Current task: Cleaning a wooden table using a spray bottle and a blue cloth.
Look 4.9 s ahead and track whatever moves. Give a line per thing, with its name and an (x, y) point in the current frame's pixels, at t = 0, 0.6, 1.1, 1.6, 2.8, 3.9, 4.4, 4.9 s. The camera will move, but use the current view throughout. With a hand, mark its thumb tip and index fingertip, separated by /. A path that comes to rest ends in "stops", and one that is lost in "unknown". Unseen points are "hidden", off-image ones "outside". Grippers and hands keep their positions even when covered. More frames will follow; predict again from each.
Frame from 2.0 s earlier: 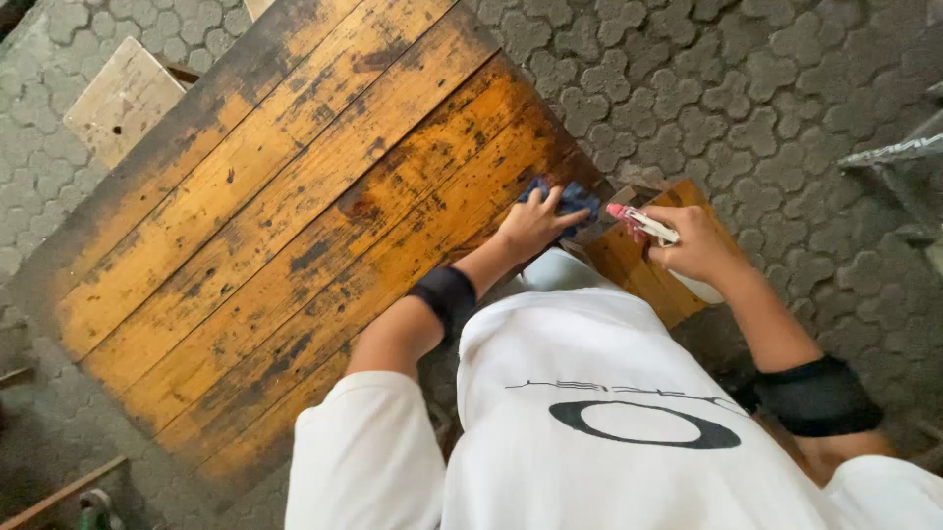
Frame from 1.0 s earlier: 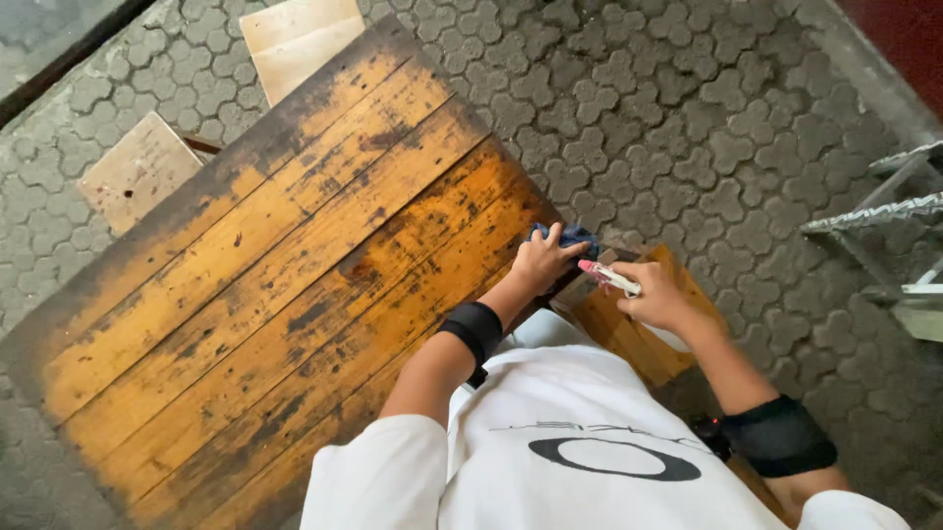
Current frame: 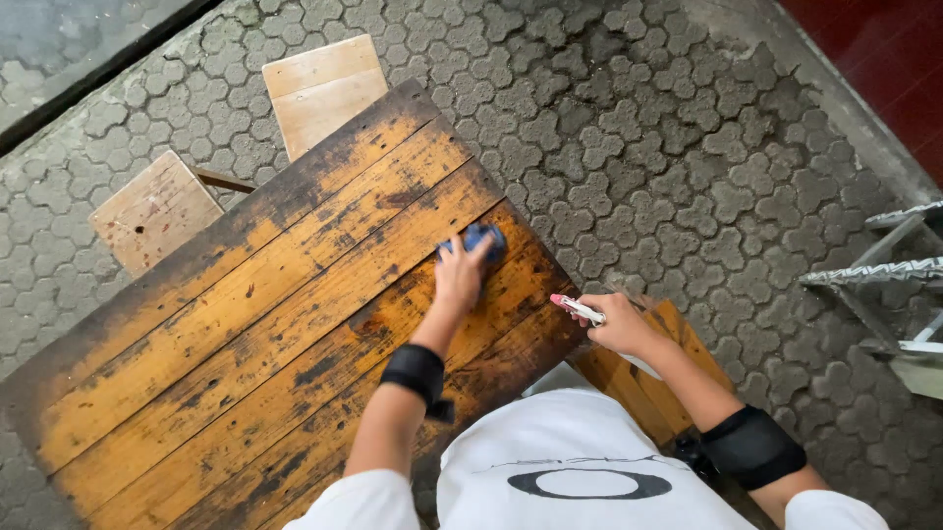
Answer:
blue cloth: (476, 244) (501, 302) (358, 365) (426, 440) (433, 435) (396, 476) (432, 432) (399, 462)
white spray bottle with pink nozzle: (604, 328) (609, 326) (601, 344) (563, 384) (570, 390) (532, 382) (562, 384) (530, 411)
left hand: (475, 262)/(491, 234) (501, 332)/(519, 297) (383, 375)/(367, 343) (441, 461)/(438, 424) (437, 453)/(457, 433) (395, 500)/(415, 469) (436, 449)/(452, 424) (402, 479)/(412, 452)
right hand: (593, 327)/(578, 316) (597, 328)/(582, 318) (592, 348)/(573, 340) (551, 393)/(539, 388) (556, 396)/(540, 386) (522, 392)/(505, 387) (551, 389)/(537, 386) (518, 421)/(506, 419)

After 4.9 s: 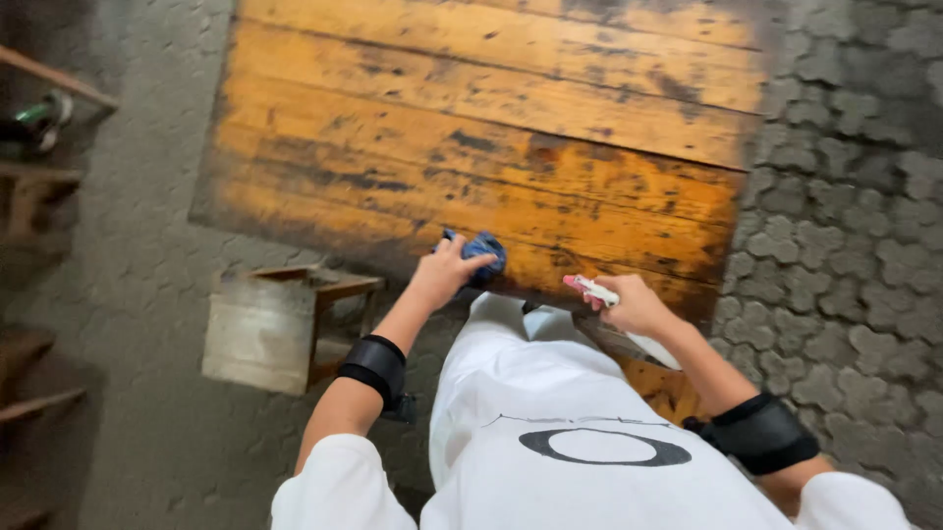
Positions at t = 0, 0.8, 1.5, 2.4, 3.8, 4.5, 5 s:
blue cloth: (476, 256) (452, 251) (453, 215) (501, 156) (566, 157) (413, 187) (367, 254)
white spray bottle with pink nozzle: (620, 314) (557, 291) (560, 301) (596, 289) (620, 322) (545, 269) (526, 277)
left hand: (464, 270)/(494, 259) (448, 267)/(473, 253) (446, 234)/(468, 207) (490, 174)/(520, 155) (564, 175)/(587, 150) (415, 203)/(422, 171) (374, 279)/(384, 247)
right hand: (603, 311)/(593, 302) (534, 283)/(532, 266) (538, 294)/(539, 287) (572, 274)/(572, 270) (608, 312)/(603, 298) (528, 268)/(523, 255) (501, 270)/(502, 259)

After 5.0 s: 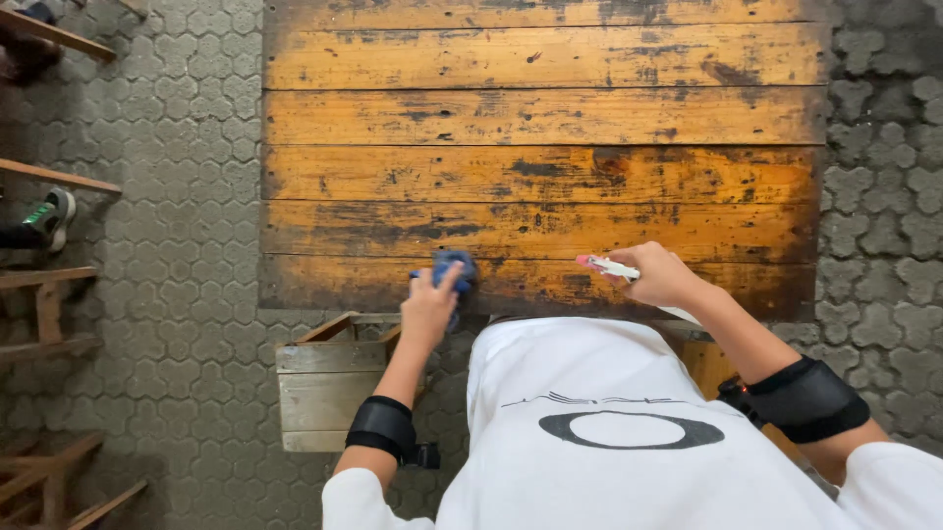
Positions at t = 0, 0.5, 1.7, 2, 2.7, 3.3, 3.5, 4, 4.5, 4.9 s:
blue cloth: (448, 277) (472, 239) (520, 246) (543, 237) (419, 257) (424, 198) (428, 197) (463, 248) (493, 168) (495, 206)
white spray bottle with pink nozzle: (638, 284) (664, 325) (677, 310) (659, 289) (590, 293) (549, 340) (554, 342) (565, 326) (611, 317) (614, 293)
left hand: (458, 302)/(466, 268) (482, 257)/(482, 223) (519, 270)/(535, 238) (545, 260)/(559, 228) (437, 260)/(417, 236) (440, 209)/(430, 179) (444, 215)/(431, 183) (472, 273)/(475, 237) (506, 179)/(505, 148) (495, 221)/(506, 191)
right hand: (610, 280)/(605, 268) (639, 322)/(635, 305) (663, 313)/(647, 297) (634, 291)/(626, 274) (567, 294)/(549, 267) (528, 323)/(524, 312) (535, 313)/(536, 302) (548, 304)/(548, 299) (591, 300)/(587, 290) (591, 280)/(585, 269)

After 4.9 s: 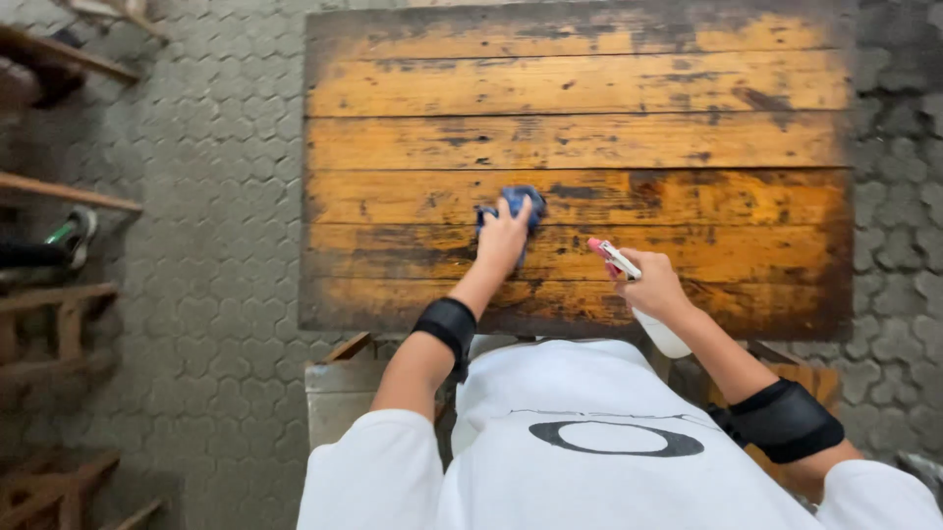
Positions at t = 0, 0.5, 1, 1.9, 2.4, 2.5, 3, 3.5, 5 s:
blue cloth: (514, 211) (506, 242) (526, 152) (551, 190) (548, 169) (557, 183) (583, 237) (590, 178) (643, 156)
white spray bottle with pink nozzle: (642, 296) (629, 297) (646, 334) (696, 296) (705, 302) (706, 313) (695, 337) (745, 296) (801, 322)
left hand: (514, 226)/(525, 196) (512, 258)/(519, 229) (532, 163)/(536, 133) (560, 201)/(562, 169) (554, 173)/(557, 146) (557, 195)/(563, 167) (587, 253)/(598, 224) (598, 187)/(599, 157) (646, 163)/(653, 134)
right hand: (619, 284)/(611, 272) (609, 285)/(605, 274) (629, 316)/(629, 302) (679, 283)/(668, 269) (682, 282)/(678, 271) (683, 300)/(679, 287) (676, 322)/(668, 304) (726, 283)/(719, 268) (785, 308)/(780, 292)

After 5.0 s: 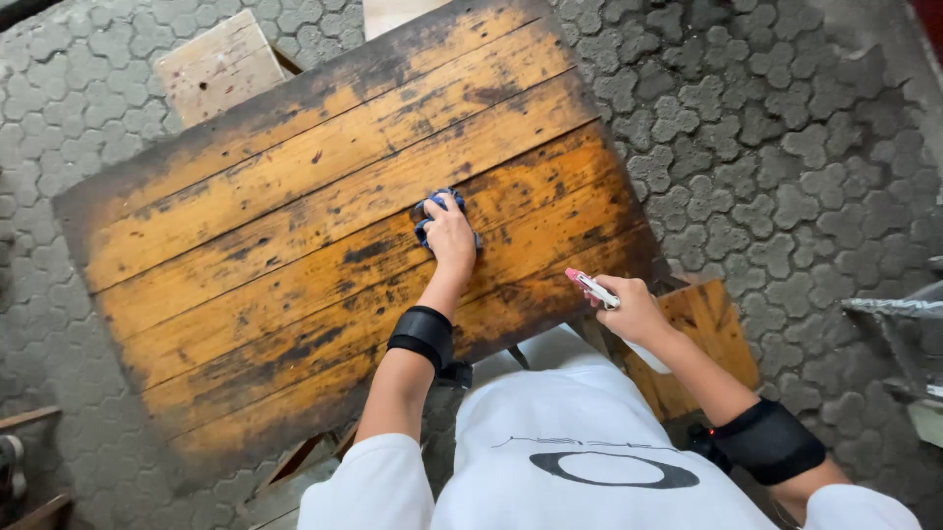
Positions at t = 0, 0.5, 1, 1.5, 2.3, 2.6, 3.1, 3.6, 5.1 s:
blue cloth: (443, 213) (557, 165) (590, 138) (428, 218) (290, 407) (307, 425) (316, 474) (298, 485) (215, 338)
white spray bottle with pink nozzle: (619, 317) (643, 289) (655, 290) (573, 310) (442, 409) (449, 384) (394, 375) (383, 350) (358, 418)
left hand: (451, 216)/(440, 191) (562, 168)/(557, 146) (589, 155)/(607, 129) (440, 232)/(437, 199) (312, 406)/(280, 392) (329, 419)/(293, 411) (315, 471)/(288, 476) (294, 483)/(265, 487) (227, 345)/(214, 326)
right hand: (601, 309)/(591, 295) (626, 281)/(616, 264) (638, 281)/(629, 262) (555, 305)/(542, 287) (422, 407)/(410, 398) (430, 388)/(418, 382) (375, 382)/(364, 379) (354, 355)/(347, 353) (357, 420)/(330, 410)

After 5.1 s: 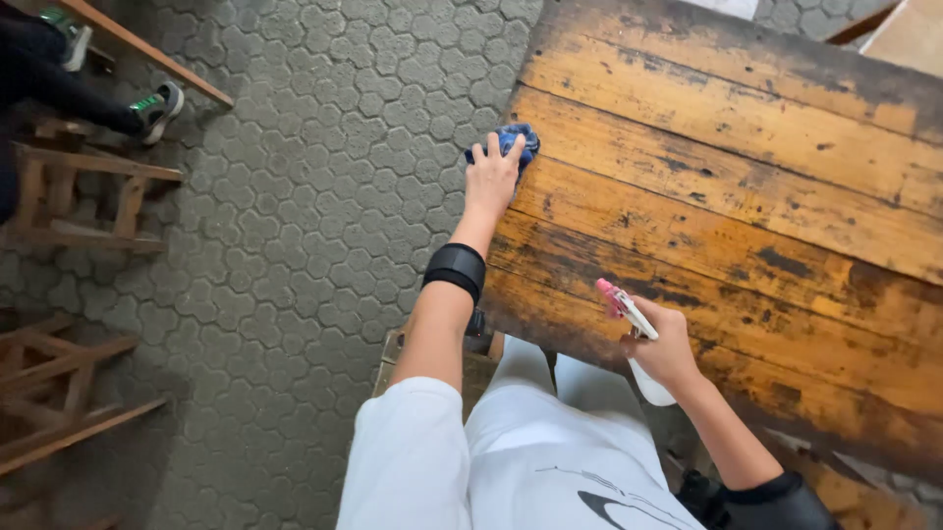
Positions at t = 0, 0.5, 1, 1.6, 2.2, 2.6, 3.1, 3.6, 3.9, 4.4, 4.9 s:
blue cloth: (508, 147) (472, 243) (471, 251) (519, 153) (489, 256) (556, 161) (557, 229) (553, 222) (592, 153) (548, 285) (577, 213)
white spray bottle with pink nozzle: (639, 342) (633, 318) (616, 331) (615, 333) (647, 357) (637, 348) (659, 364) (652, 354) (663, 360) (673, 346) (685, 349)
left hand: (508, 162)/(521, 137) (470, 265)/(486, 239) (471, 277)/(484, 247) (524, 173)/(531, 144) (489, 285)/(505, 254) (563, 178)/(570, 145) (555, 255)/(575, 223) (555, 242)/(573, 210) (593, 169)/(607, 139) (539, 305)/(566, 281) (582, 230)/(596, 199)
right hand: (629, 341)/(613, 311) (618, 316)/(607, 290) (601, 324)/(592, 299) (598, 318)/(596, 295) (630, 341)/(625, 323) (623, 337)/(616, 306) (645, 351)/(641, 331) (637, 344)/(634, 321) (649, 346)/(644, 323) (658, 330)/(651, 310) (669, 336)/(662, 314)

